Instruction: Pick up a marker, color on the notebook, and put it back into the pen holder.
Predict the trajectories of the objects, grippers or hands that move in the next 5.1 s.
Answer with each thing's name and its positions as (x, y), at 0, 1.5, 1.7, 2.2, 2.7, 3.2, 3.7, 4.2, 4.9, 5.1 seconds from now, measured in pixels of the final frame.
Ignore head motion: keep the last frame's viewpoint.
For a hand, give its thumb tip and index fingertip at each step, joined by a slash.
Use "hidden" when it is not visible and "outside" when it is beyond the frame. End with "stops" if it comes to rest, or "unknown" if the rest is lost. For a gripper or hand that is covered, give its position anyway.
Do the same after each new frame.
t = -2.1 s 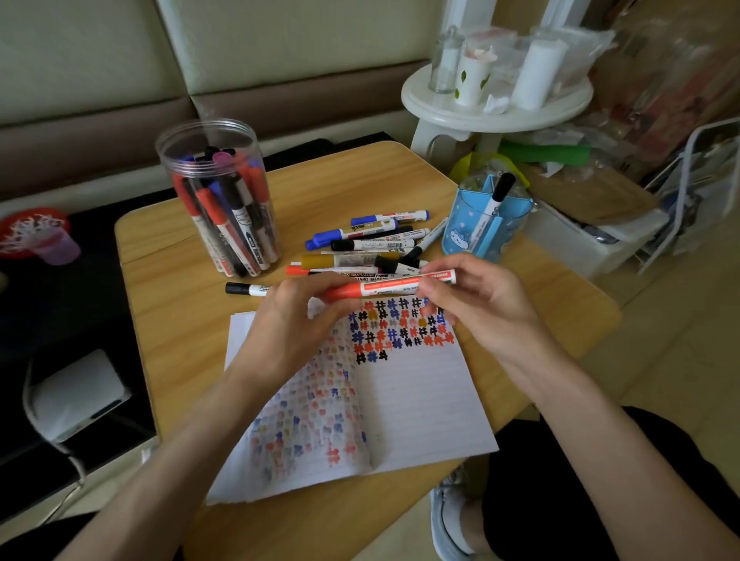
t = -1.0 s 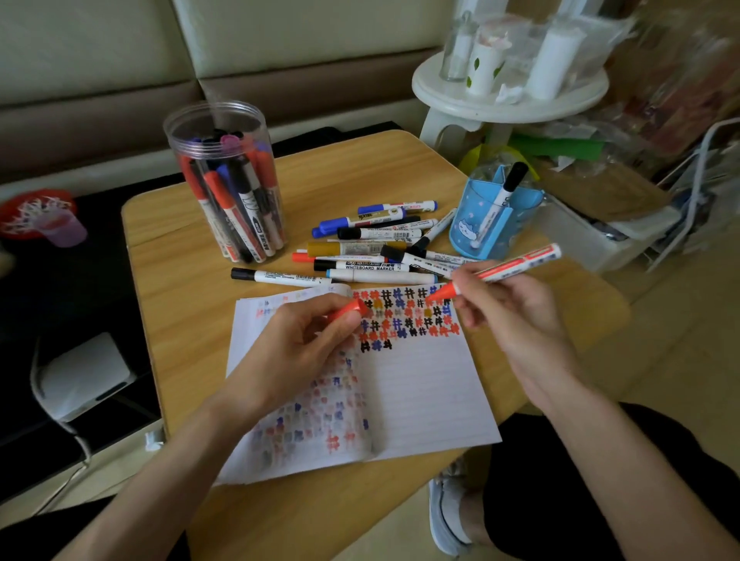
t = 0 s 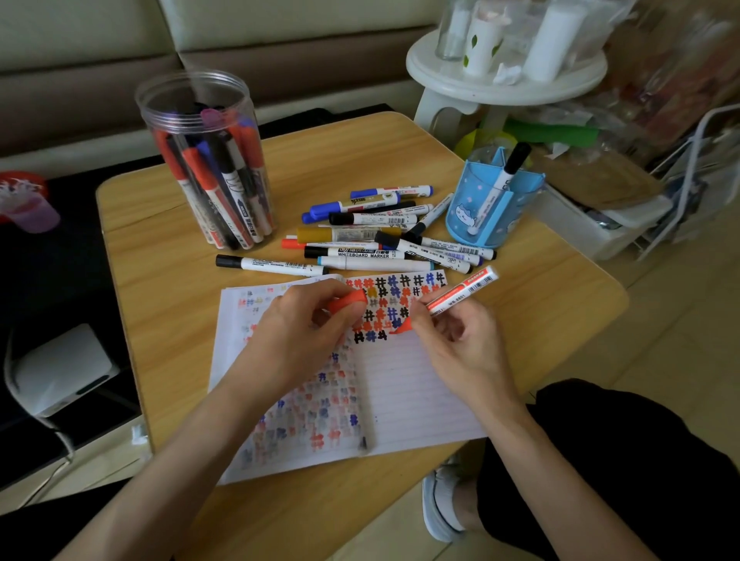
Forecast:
red-capped marker: (446, 300) (466, 291) (463, 288) (441, 296) (446, 294) (431, 196) (478, 150) (489, 181) stops
left hand: (362, 301)/(365, 300) (378, 318)/(366, 300) (385, 320)/(372, 300) (396, 319)/(391, 295) (403, 318)/(401, 295) (417, 216)/(398, 211) (474, 139)/(464, 127) (492, 170)/(486, 158) (373, 249)/(372, 229) (363, 256)/(362, 228)
right hand: (411, 309)/(412, 319) (426, 297)/(425, 292) (427, 292)/(426, 290) (410, 306)/(409, 299) (411, 305)/(413, 297) (501, 232)/(504, 200) (539, 200)/(556, 171) (538, 204)/(553, 176) (442, 268)/(448, 253) (446, 264)/(450, 252)

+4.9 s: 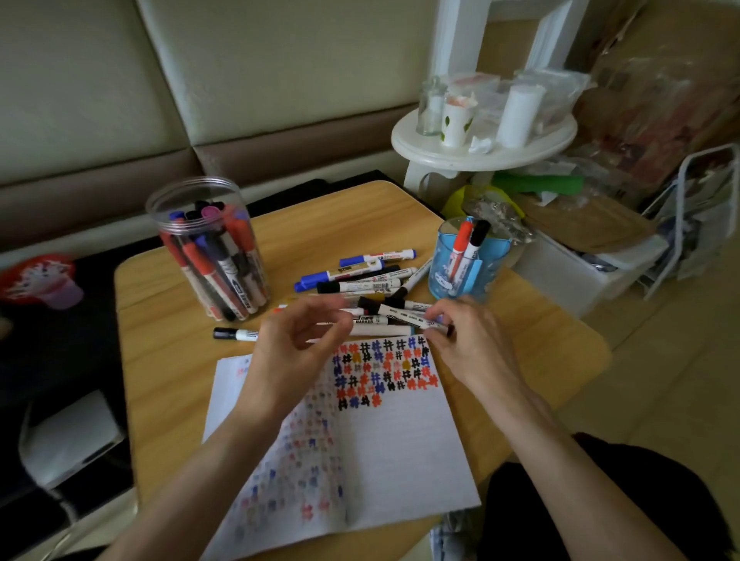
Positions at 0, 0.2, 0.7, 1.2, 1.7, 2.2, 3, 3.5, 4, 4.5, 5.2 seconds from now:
black-capped white marker: (405, 316) (400, 319) (387, 342) (422, 342) (449, 352) (435, 363) (434, 369) (436, 370) (444, 361) (430, 333) (405, 337)
left hand: (348, 323)/(348, 304) (339, 330)/(339, 303) (349, 358)/(354, 341) (367, 362)/(373, 385) (344, 358)/(358, 363) (357, 370)/(363, 356) (357, 368)/(363, 355) (357, 368)/(362, 354) (360, 368)/(368, 354) (350, 372)/(356, 352) (354, 360)/(363, 341)
right hand: (423, 331)/(428, 316) (423, 329)/(426, 318) (414, 339)/(409, 329) (392, 349)/(386, 365) (420, 356)/(418, 366) (400, 367)/(412, 390) (399, 376)/(406, 390) (400, 379)/(407, 395) (406, 368)/(415, 384) (391, 343)/(391, 340) (372, 350)/(368, 339)

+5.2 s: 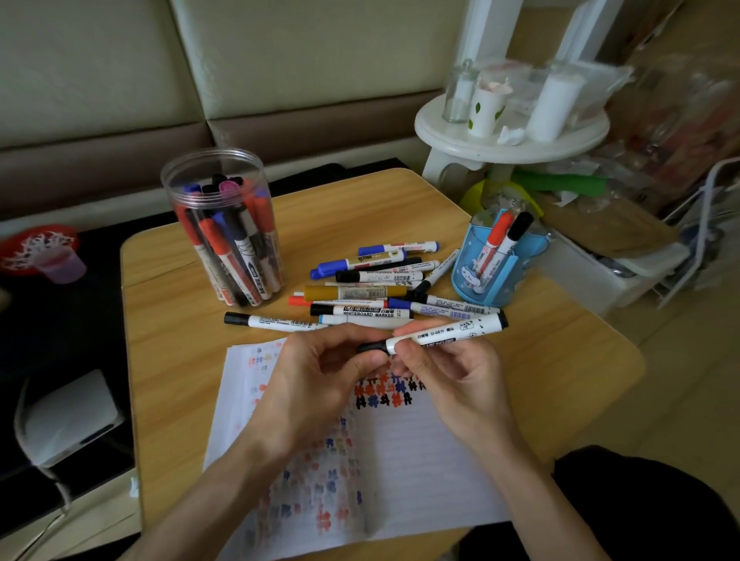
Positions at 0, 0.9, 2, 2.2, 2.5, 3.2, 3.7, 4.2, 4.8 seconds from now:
black-capped white marker: (437, 334) (481, 214) (491, 246) stops
white marker with light blue ends: (372, 322) (372, 322) (372, 322) (372, 322) (386, 318) (411, 311) (430, 328) (446, 327) (449, 329)
left hand: (383, 356)/(394, 335) (472, 195)/(460, 157) (390, 342)/(390, 304) (369, 337)/(370, 306) (349, 343)/(347, 316) (352, 333)/(350, 324) (385, 349)/(385, 354) (404, 353)/(408, 371) (407, 354)/(411, 377)
right hand: (403, 346)/(398, 333) (532, 280)/(550, 261) (438, 324)/(449, 292) (414, 332)/(418, 305) (421, 324)/(424, 313) (466, 312)/(459, 296) (419, 335)/(402, 340) (433, 327)/(416, 341) (440, 329)/(419, 345)

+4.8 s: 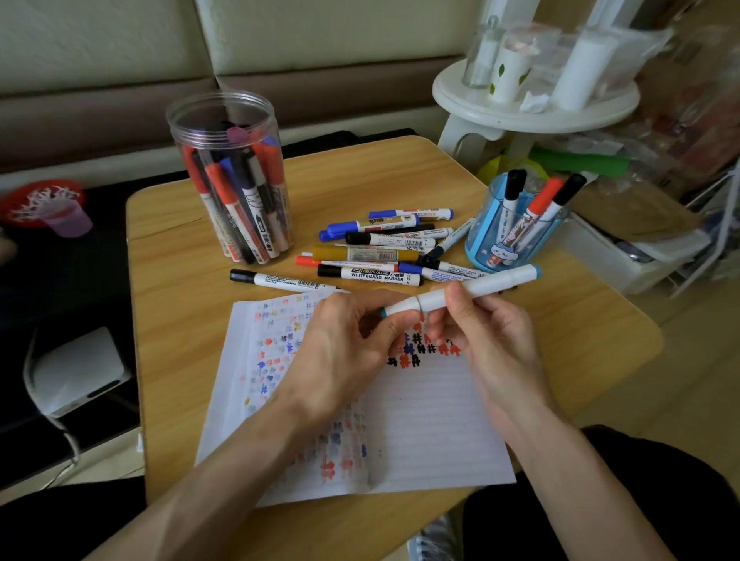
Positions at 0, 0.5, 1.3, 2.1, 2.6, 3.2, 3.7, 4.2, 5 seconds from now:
white marker with light blue ends: (460, 291) (461, 300) (474, 297) (468, 297) (472, 298) (467, 297) (500, 297) (496, 323) (492, 325)
left hand: (416, 311)/(420, 332) (417, 317)/(426, 315) (414, 309)/(425, 314) (423, 314)/(426, 308) (417, 310)/(420, 324) (416, 311)/(418, 325) (384, 324)/(389, 307) (404, 337)/(398, 314) (394, 317)/(398, 315)
right hand: (452, 287)/(428, 304) (433, 300)/(417, 316) (441, 294)/(425, 302) (439, 294)/(419, 306) (437, 292)/(419, 311) (434, 291)/(416, 310) (459, 305)/(448, 316) (446, 327)/(447, 326) (443, 332)/(444, 343)

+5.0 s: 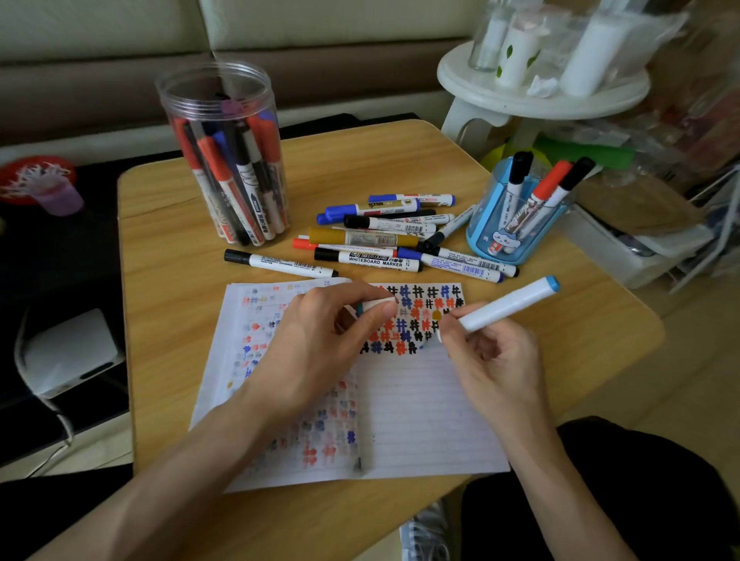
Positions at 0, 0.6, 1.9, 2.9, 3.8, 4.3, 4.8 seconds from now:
white marker with light blue ends: (493, 311) (519, 295) (510, 286) outside hidden hidden hidden
left hand: (393, 301)/(396, 299) (399, 324)/(403, 306) (438, 323)/(442, 308) outside (387, 292)/(392, 266) (348, 277)/(345, 265) (337, 277)/(315, 253)
right hand: (442, 319)/(443, 330) (469, 299)/(462, 293) (488, 294)/(471, 282) outside (447, 300)/(454, 275) (351, 282)/(355, 260) (325, 274)/(330, 261)

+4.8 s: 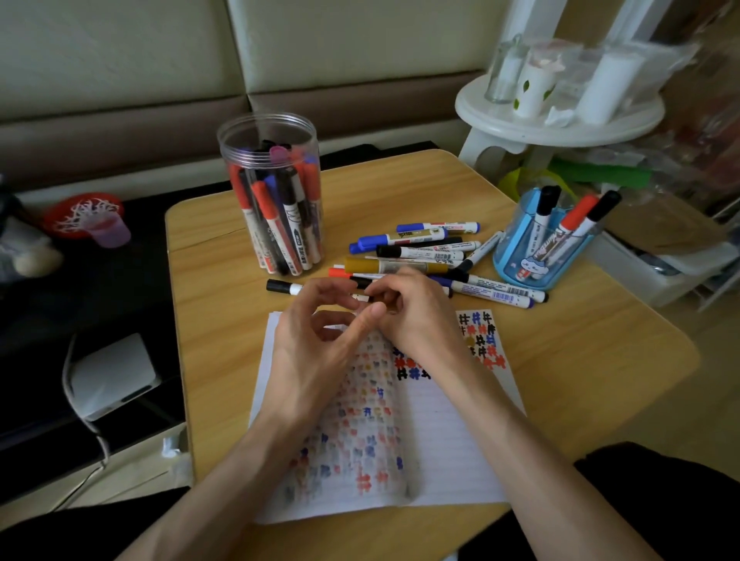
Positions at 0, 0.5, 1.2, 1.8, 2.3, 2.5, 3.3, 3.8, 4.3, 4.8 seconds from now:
black-capped white marker: (318, 293) (387, 284) (502, 322) (657, 294) (529, 338) stops
left hand: (380, 308)/(358, 285) (387, 304)/(365, 271) (469, 343)/(480, 323) (419, 338)/(432, 341) (419, 347)/(436, 331) (424, 353)/(431, 330) (430, 349)/(424, 333) (428, 352)/(428, 333) (428, 360)/(426, 340) (435, 366)/(431, 346)
right hand: (361, 302)/(365, 289) (419, 292)/(424, 277) (487, 324)/(472, 316) (628, 286)/(603, 289) (494, 337)/(488, 342) (494, 337)/(491, 345) (495, 343)/(496, 347) (491, 344)/(491, 352) (490, 347)/(491, 355) (496, 341)/(488, 336)

